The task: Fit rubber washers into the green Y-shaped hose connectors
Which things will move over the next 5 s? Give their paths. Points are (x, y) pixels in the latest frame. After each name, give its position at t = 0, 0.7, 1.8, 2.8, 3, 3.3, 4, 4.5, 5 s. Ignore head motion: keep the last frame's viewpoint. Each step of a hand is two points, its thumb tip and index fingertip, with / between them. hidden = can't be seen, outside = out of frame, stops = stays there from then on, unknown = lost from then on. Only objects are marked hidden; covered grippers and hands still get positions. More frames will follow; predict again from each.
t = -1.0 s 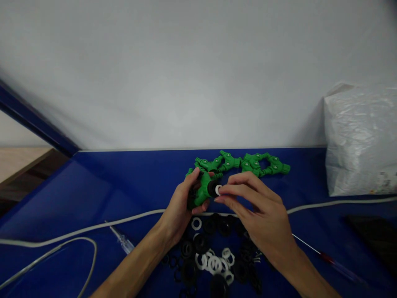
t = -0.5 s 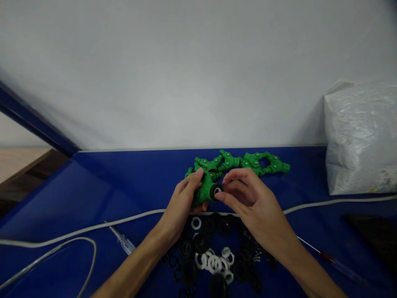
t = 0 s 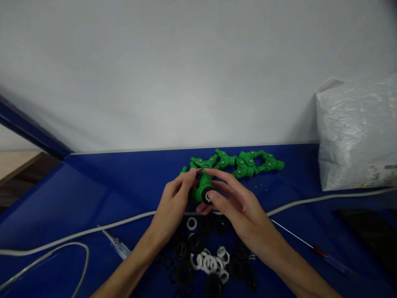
green Y hose connector with black fittings: (203, 186) (209, 180) (206, 179) (214, 178) (215, 178) (215, 178) (215, 175) (211, 173) (207, 175)
white rubber washer: (208, 195) (211, 191) (209, 183) (218, 184) (219, 185) (219, 186) (217, 182) (213, 185) (211, 186)
left hand: (197, 171)/(204, 175) (212, 191)/(206, 167) (212, 182)/(205, 166) (214, 190)/(210, 163) (215, 191)/(212, 163) (215, 193)/(211, 163) (212, 187)/(208, 162) (211, 190)/(204, 165) (214, 187)/(198, 177)
right hand: (210, 191)/(203, 172) (211, 192)/(206, 173) (213, 193)/(209, 174) (216, 186)/(217, 176) (216, 185)/(217, 177) (216, 187)/(219, 180) (217, 190)/(214, 172) (215, 191)/(207, 171) (217, 188)/(204, 172)

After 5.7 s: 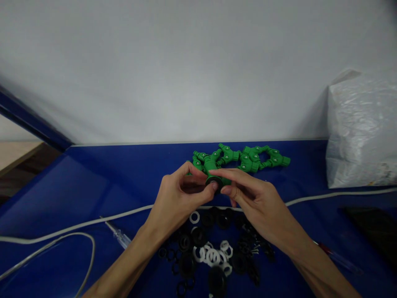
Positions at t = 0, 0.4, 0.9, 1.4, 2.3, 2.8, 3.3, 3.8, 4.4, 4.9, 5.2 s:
green Y hose connector with black fittings: (212, 173) (223, 172) (224, 169) (220, 170) (217, 182) (214, 176) (213, 177) (213, 178) (211, 179) (213, 176) (221, 183)
white rubber washer: (214, 184) (223, 173) (219, 176) (220, 176) (219, 177) (219, 177) (216, 180) (215, 180) (214, 180) (216, 177) (223, 173)
left hand: (218, 185)/(204, 183) (221, 187)/(219, 167) (217, 179)/(218, 165) (216, 191)/(220, 162) (217, 191)/(224, 177) (217, 188)/(221, 168) (217, 180)/(217, 171) (218, 181)/(218, 173) (214, 179)/(221, 171) (213, 178)/(220, 167) (220, 180)/(221, 170)
right hand: (220, 184)/(208, 173) (225, 178)/(223, 165) (221, 182)/(221, 159) (219, 187)/(223, 159) (219, 187)/(224, 173) (220, 185)/(219, 163) (212, 190)/(218, 169) (214, 190)/(218, 172) (210, 192)/(222, 172) (218, 182)/(220, 166) (230, 172)/(222, 161)

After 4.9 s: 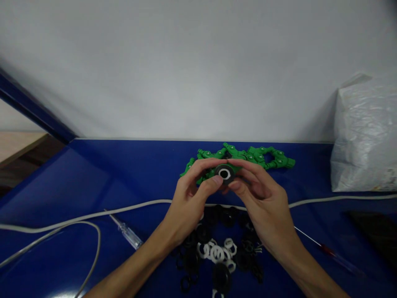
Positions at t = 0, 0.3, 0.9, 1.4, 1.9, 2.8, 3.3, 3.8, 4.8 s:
green Y hose connector with black fittings: (225, 172) (233, 179) (234, 181) (237, 181) (244, 161) (151, 159) (155, 161) (141, 179) (141, 179)
white rubber washer: (225, 174) (231, 170) (228, 184) hidden hidden hidden hidden hidden hidden
green Y hose connector: (189, 170) (189, 170) (189, 170) (189, 170) (189, 170) (189, 170) (189, 170) (189, 170) (217, 197)
left hand: (222, 175)/(228, 165) (228, 177)/(228, 167) (229, 187)/(221, 189) (227, 189)/(222, 193) (216, 168)/(219, 165) (146, 154)/(145, 154) (168, 160)/(171, 160) (196, 169)/(192, 160) (219, 165)/(229, 174)
right hand: (226, 180)/(229, 163) (239, 169)/(230, 159) (233, 171)/(221, 164) (229, 176)/(220, 167) (234, 174)/(251, 151) (237, 170)/(232, 161) (232, 173)/(223, 174) (233, 175)/(225, 177) (260, 225)/(249, 219)

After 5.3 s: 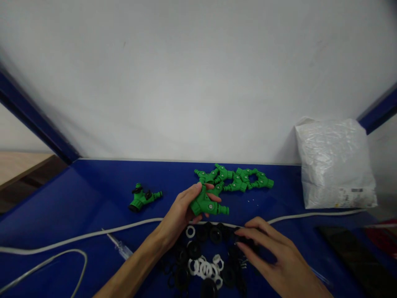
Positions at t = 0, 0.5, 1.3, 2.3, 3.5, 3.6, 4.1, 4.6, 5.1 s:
green Y hose connector: (205, 204) (203, 197) (205, 206) (199, 201) (203, 204) (204, 204) (200, 198) (200, 199) (203, 201)
small black valve knob: hidden (237, 200) (224, 192) hidden (219, 203) (219, 201) (221, 202) (222, 203) (224, 203)
left hand: (202, 183)/(214, 188) (203, 175)/(214, 182) (203, 185)/(215, 191) (198, 181)/(209, 186) (206, 186)/(215, 192) (207, 187)/(216, 193) (200, 183)/(209, 188) (200, 183)/(210, 189) (203, 186)/(212, 190)
right hand: (240, 240)/(233, 235) (237, 202)/(232, 194) (225, 195)/(220, 189) (231, 239)/(221, 238) (221, 199)/(224, 201) (220, 197)/(222, 199) (224, 203)/(220, 205) (232, 238)/(223, 235) (227, 206)/(221, 201)

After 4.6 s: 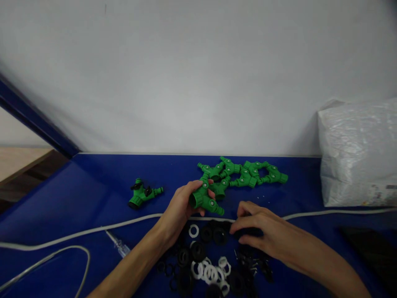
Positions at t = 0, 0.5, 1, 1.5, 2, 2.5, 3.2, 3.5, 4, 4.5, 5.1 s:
green Y hose connector: (204, 198) (207, 201) (215, 206) (216, 203) (207, 197) (208, 199) (209, 200) (208, 200) (207, 202) (194, 188) (187, 187)
small black valve knob: (230, 203) (232, 204) (234, 198) (243, 186) (236, 189) (224, 196) (223, 195) (222, 198) (222, 199) hidden hidden
left hand: (203, 180)/(215, 185) (207, 183)/(218, 186) (217, 193)/(218, 186) (224, 197)/(218, 188) (219, 194)/(214, 189) (222, 198)/(222, 201) (218, 202)/(216, 193) (214, 204)/(217, 192) (222, 211)/(218, 192) (212, 185)/(207, 183) (199, 176)/(203, 178)
right hand: (240, 238)/(230, 235) (236, 207)/(229, 201) (234, 209)/(236, 197) (249, 185)/(246, 184) (241, 193)/(235, 183) (227, 202)/(223, 193) (227, 198)/(225, 200) (234, 200)/(219, 200) (233, 205)/(219, 201) (247, 210)/(236, 206) (291, 280)/(254, 270)

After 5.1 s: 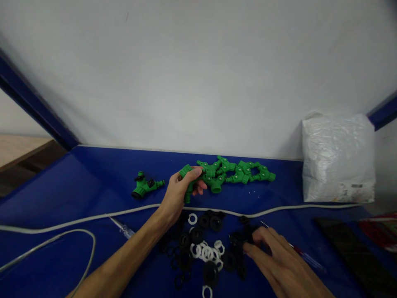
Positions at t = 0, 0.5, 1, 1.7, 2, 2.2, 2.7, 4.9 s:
green Y hose connector: (189, 178) (191, 177) (193, 177) (197, 176) (197, 177) (198, 179) (201, 179) (184, 173)
small black valve knob: hidden hidden hidden (207, 177) (207, 179) (208, 180) (211, 181) (191, 170)
small silver screw: hidden hidden hidden (210, 177) (208, 181) (210, 181) (212, 184) (191, 170)
screwdriver with red and clear handle: (297, 250) (297, 250) (297, 250) (297, 250) (297, 250) (297, 250) hidden (269, 210)
left hand: (201, 168)/(203, 172) (201, 168)/(203, 175) (202, 171)/(206, 173) (209, 180)/(209, 176) (209, 181)/(209, 175) (210, 180)/(209, 175) (215, 182)/(214, 180) (187, 161)/(196, 165)
right hand: (273, 255)/(244, 249) (260, 245)/(240, 242) (260, 234)/(241, 239) (212, 178)/(211, 181) (211, 177)/(210, 181) (212, 178)/(211, 182) (211, 184)/(215, 186) (267, 218)/(258, 200)

